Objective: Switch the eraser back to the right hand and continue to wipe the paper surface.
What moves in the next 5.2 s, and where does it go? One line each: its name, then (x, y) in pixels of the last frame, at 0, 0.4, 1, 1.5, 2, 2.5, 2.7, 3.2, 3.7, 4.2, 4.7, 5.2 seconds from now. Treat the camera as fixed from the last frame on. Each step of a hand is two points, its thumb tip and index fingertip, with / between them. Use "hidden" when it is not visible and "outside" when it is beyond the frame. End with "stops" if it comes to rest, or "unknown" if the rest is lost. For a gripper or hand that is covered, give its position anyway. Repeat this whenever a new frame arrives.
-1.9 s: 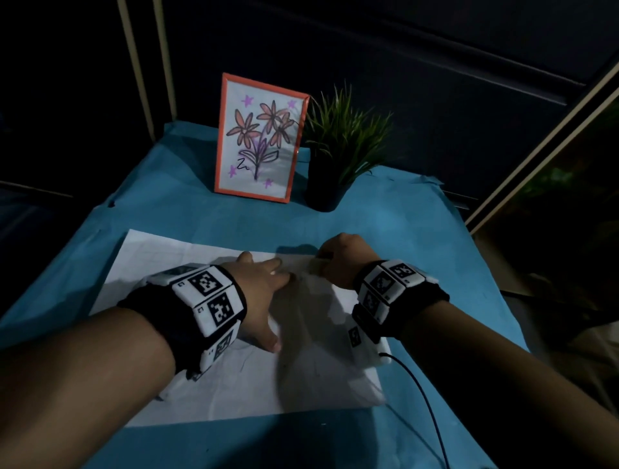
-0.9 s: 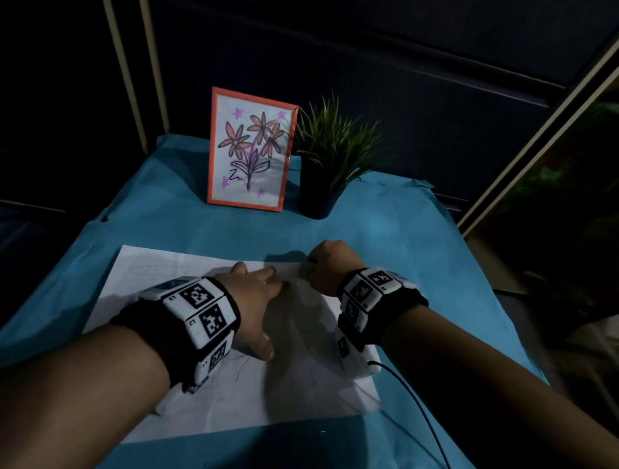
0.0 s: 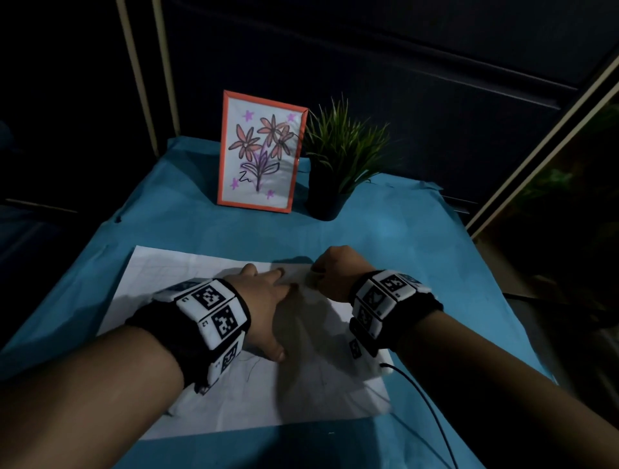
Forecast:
small white eraser: (311, 278) (313, 275) (313, 318) (316, 318) (316, 349) (319, 363) (318, 362) (311, 367) (315, 339) (314, 378) (316, 360) (324, 396)
left hand: (285, 358)/(294, 285) (287, 357)/(285, 282) (289, 362)/(293, 282) (287, 360)/(293, 276) (290, 371)/(292, 282) (287, 371)/(291, 282) (288, 373)/(291, 282) (287, 370)/(284, 288) (287, 369)/(284, 288) (287, 370)/(284, 289) (284, 379)/(282, 289) (285, 380)/(282, 288)
right hand: (315, 275)/(317, 275) (315, 272)/(318, 267) (313, 317)/(310, 305) (314, 318)/(310, 302) (315, 348)/(315, 337) (321, 361)/(312, 349) (320, 357)/(313, 347) (319, 365)/(310, 353) (313, 337)/(311, 328) (317, 375)/(309, 366) (321, 357)/(319, 349) (324, 396)/(319, 388)

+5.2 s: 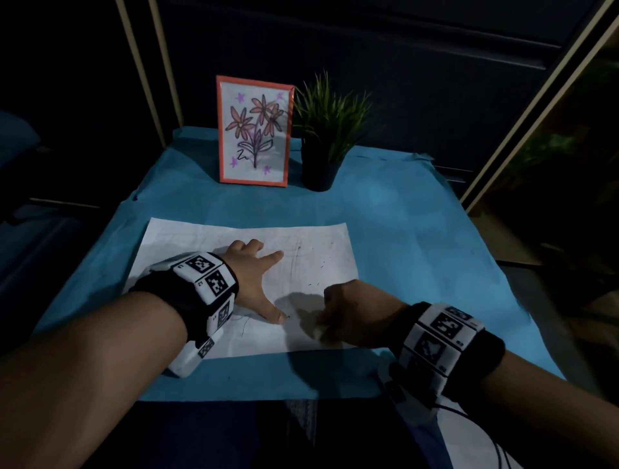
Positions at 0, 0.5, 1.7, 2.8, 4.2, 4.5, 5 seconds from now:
white sheet of paper: (247, 284) (247, 284) (247, 284) (254, 265) (312, 135) (296, 181) (293, 277)
small white eraser: (318, 331) (318, 321) (311, 326) (325, 250) (376, 204) (384, 189) (348, 279)
left hand: (284, 320)/(280, 249) (283, 320)/(279, 248) (283, 320)/(280, 249) (263, 297)/(288, 254) (251, 177)/(245, 193) (245, 208)/(230, 226) (266, 285)/(235, 313)
right hand: (317, 330)/(313, 326) (318, 321)/(312, 318) (309, 324)/(311, 322) (325, 250)/(327, 241) (365, 210)/(376, 208) (373, 188)/(377, 186) (348, 284)/(348, 281)

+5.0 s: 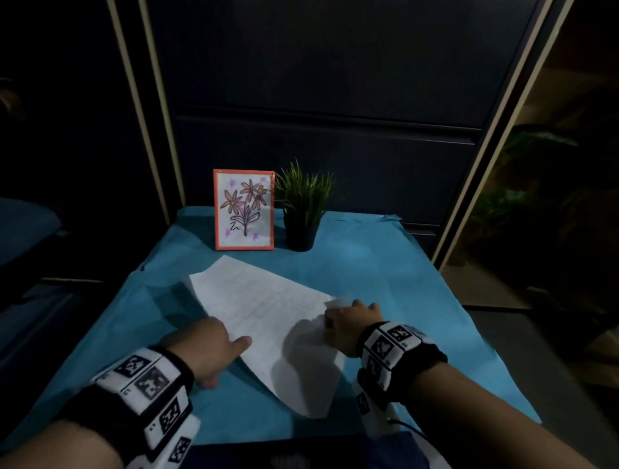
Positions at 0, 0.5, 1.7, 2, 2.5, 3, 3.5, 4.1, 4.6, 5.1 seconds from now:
white sheet of paper: (273, 324) (255, 326) stops
small white eraser: (327, 327) (332, 298) (301, 292) (300, 295) (298, 296) (298, 304) (303, 295) (302, 314) (303, 307) (300, 306)
left hand: (252, 335)/(224, 362) (273, 299)/(268, 292) (295, 336)/(290, 303) (296, 337)/(290, 303) (292, 337)/(288, 304) (295, 338)/(288, 304) (296, 342)/(289, 294) (294, 347)/(288, 298) stops
right hand: (327, 331)/(328, 329) (328, 291)/(332, 290) (300, 288)/(301, 289) (297, 290)/(301, 289) (294, 295)/(299, 291) (297, 301)/(299, 296) (300, 294)/(301, 291) (301, 312)/(300, 307) (301, 305)/(301, 302) (298, 305)/(299, 299)

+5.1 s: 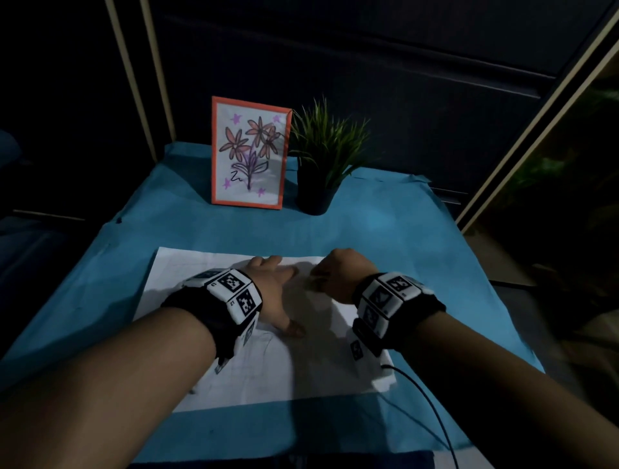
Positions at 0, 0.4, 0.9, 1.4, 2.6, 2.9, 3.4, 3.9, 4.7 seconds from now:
small white eraser: (312, 283) (310, 289) (312, 280) (311, 271) (313, 296) (313, 300) (313, 314) (315, 325) (316, 335)
left hand: (301, 334)/(297, 266) (302, 335)/(299, 268) (304, 334)/(290, 268) (300, 332)/(289, 267) (295, 345)/(283, 266) (296, 343)/(282, 265) (297, 346)/(282, 265) (295, 346)/(282, 266) (293, 352)/(278, 278)
right hand: (310, 282)/(311, 273) (308, 288)/(309, 279) (310, 275)/(314, 268) (311, 268)/(313, 260) (311, 296)/(313, 286) (312, 302)/(313, 291) (314, 313)/(312, 303) (314, 325)/(313, 313) (318, 332)/(310, 321)

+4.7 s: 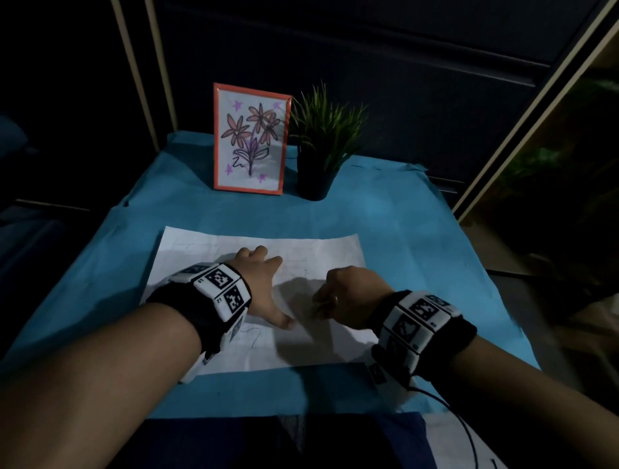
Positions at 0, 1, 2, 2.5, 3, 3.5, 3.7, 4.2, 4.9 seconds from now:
small white eraser: (315, 309) (312, 318) (313, 316) (317, 327) (316, 310) (318, 335) (313, 320) (316, 338) (316, 333)
left hand: (294, 325)/(279, 258) (291, 329)/(280, 260) (290, 336)/(280, 259) (290, 336)/(280, 259) (290, 336)/(280, 259) (289, 338)/(280, 260) (288, 339)/(280, 260) (288, 345)/(280, 261) (289, 345)/(280, 260)
right hand: (318, 307)/(310, 297) (311, 314)/(307, 306) (310, 315)/(310, 307) (321, 323)/(310, 314) (312, 310)/(311, 302) (319, 336)/(313, 332) (312, 318)/(304, 309) (315, 337)/(304, 328) (318, 331)/(308, 319)

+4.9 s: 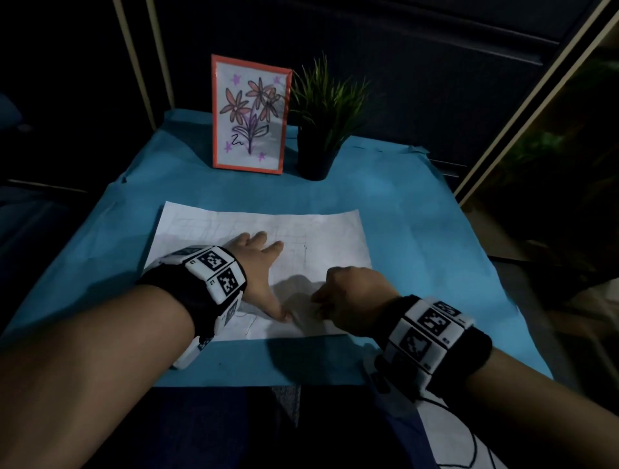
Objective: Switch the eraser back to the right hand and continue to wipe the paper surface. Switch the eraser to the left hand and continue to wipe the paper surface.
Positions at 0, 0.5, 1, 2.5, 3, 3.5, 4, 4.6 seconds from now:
small white eraser: (315, 308) (313, 313) (317, 225) (297, 255) (300, 235) (298, 261) (297, 251) (297, 263)
left hand: (289, 320)/(280, 239) (292, 319)/(280, 238) (299, 247)/(292, 222) (303, 254)/(298, 256) (306, 238)/(301, 235) (302, 260)/(299, 261) (305, 253)/(299, 252) (302, 263)/(300, 262)
right hand: (318, 306)/(308, 295) (313, 317)/(308, 303) (312, 227)/(314, 218) (316, 266)/(313, 232) (316, 266)/(314, 230) (315, 271)/(316, 231) (315, 270)/(315, 230) (319, 280)/(317, 236)

